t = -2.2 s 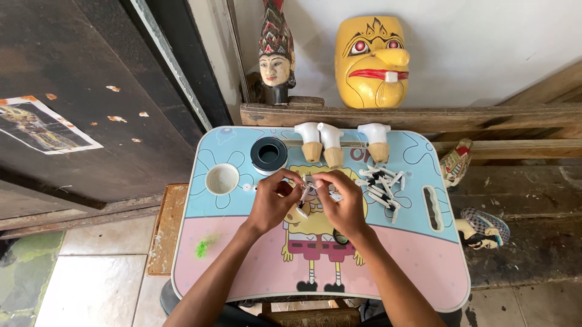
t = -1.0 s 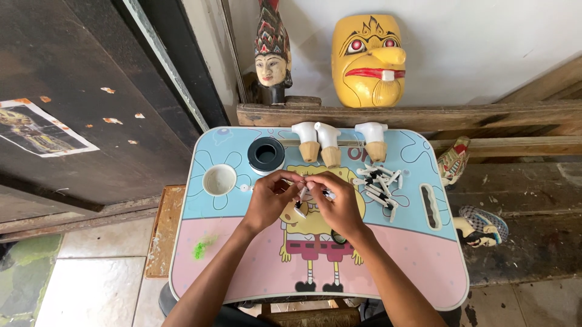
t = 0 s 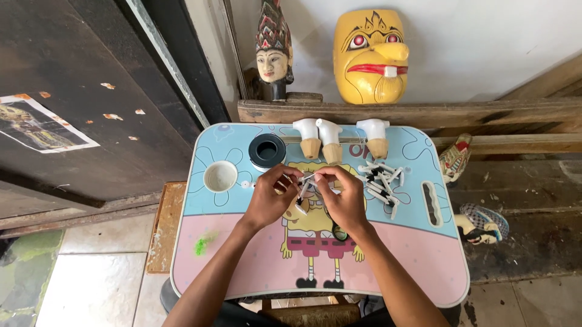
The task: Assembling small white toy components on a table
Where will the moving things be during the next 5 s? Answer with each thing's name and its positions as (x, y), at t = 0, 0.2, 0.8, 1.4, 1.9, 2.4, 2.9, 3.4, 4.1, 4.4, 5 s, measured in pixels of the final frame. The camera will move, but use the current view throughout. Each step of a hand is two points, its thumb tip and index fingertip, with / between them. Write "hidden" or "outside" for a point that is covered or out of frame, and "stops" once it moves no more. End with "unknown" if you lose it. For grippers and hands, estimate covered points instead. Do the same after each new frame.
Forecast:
right hand: (319, 176)/(315, 174) (315, 177)/(310, 175) (324, 174)/(322, 164) (315, 177)/(310, 175) (314, 178)/(310, 176) (322, 175)/(319, 173) (311, 180)/(306, 176) stops

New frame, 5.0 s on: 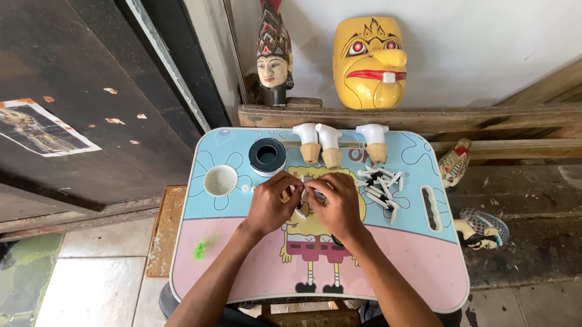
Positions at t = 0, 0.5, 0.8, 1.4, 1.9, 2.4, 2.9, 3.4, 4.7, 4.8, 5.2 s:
right hand: (310, 188)/(306, 184) (314, 186)/(310, 182) (311, 187)/(307, 183) (310, 187)/(305, 183) (311, 187)/(307, 185) (310, 187)/(305, 184) (313, 184)/(306, 179) (324, 178)/(320, 174) (316, 183)/(313, 184) (318, 182)/(315, 182) (311, 185)/(307, 185)

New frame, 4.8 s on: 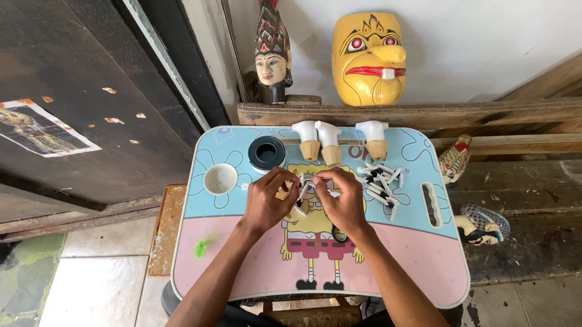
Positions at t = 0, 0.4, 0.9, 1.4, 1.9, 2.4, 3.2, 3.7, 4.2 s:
left hand: (296, 183)/(297, 181) (301, 184)/(303, 182) (292, 176)/(293, 174) (302, 183)/(305, 179) (303, 184)/(305, 181) (303, 186)/(305, 184) (305, 193)/(309, 188) (299, 190)/(299, 187) (301, 192)/(302, 189)
right hand: (317, 179)/(314, 179) (311, 183)/(307, 182) (318, 179)/(315, 177) (310, 181)/(307, 179) (311, 184)/(306, 181) (310, 188)/(306, 183) (307, 195)/(303, 194) (309, 188)/(301, 185) (306, 191)/(300, 183)

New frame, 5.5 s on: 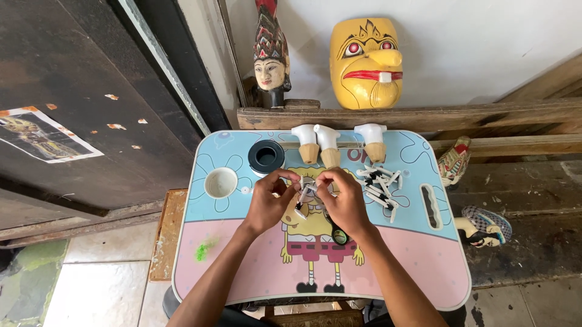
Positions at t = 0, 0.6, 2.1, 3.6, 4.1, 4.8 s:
left hand: (297, 187)/(299, 178) (304, 188)/(304, 181) (306, 188)/(307, 185) (297, 186)/(294, 181) (304, 191)/(310, 189) (303, 190)/(303, 192)
right hand: (319, 182)/(317, 183) (310, 186)/(307, 184) (295, 201)/(292, 191) (309, 192)/(305, 189) (306, 194)/(305, 194) (312, 193)/(307, 192)

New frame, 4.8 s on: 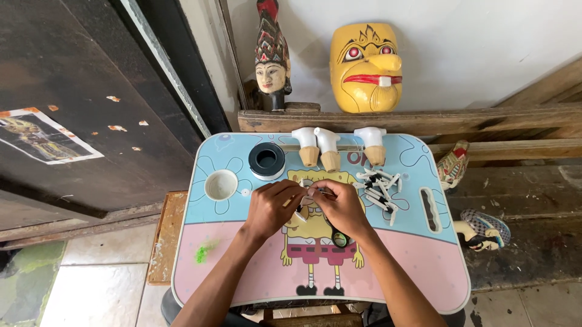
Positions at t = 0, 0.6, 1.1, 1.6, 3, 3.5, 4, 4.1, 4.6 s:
left hand: (304, 192)/(303, 194) (299, 189)/(302, 190) (293, 184)/(294, 183) (302, 190)/(304, 187) (300, 187)/(304, 180) (306, 196)/(307, 190) (301, 192)/(301, 189) (299, 191)/(298, 188) (302, 196)/(302, 192)
right hand: (312, 195)/(308, 194) (316, 193)/(311, 191) (320, 187)/(316, 184) (312, 193)/(308, 190) (312, 193)/(307, 192) (310, 197)/(305, 194) (309, 197)/(304, 190) (311, 196)/(303, 191) (308, 194)/(301, 187)

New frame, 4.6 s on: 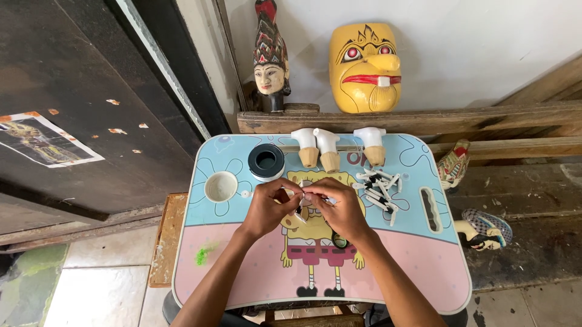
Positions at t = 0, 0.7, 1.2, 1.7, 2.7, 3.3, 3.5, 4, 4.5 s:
thin white string: (303, 192) (314, 188) (313, 185) (309, 187) (294, 173) (291, 171) (306, 187) (329, 170) (298, 186)
left hand: (301, 197)/(302, 193) (305, 203)/(302, 193) (303, 195)/(300, 179) (302, 192)/(304, 188) (285, 177)/(287, 175) (286, 180)/(290, 176) (289, 189)/(299, 174) (292, 189)/(295, 185) (294, 186)/(296, 184)
right hand: (307, 195)/(300, 188) (326, 183)/(320, 183) (323, 180)/(319, 180) (314, 186)/(308, 178) (319, 191)/(311, 184) (299, 213)/(297, 214) (311, 204)/(311, 207) (346, 169)/(356, 156) (295, 201)/(298, 175)

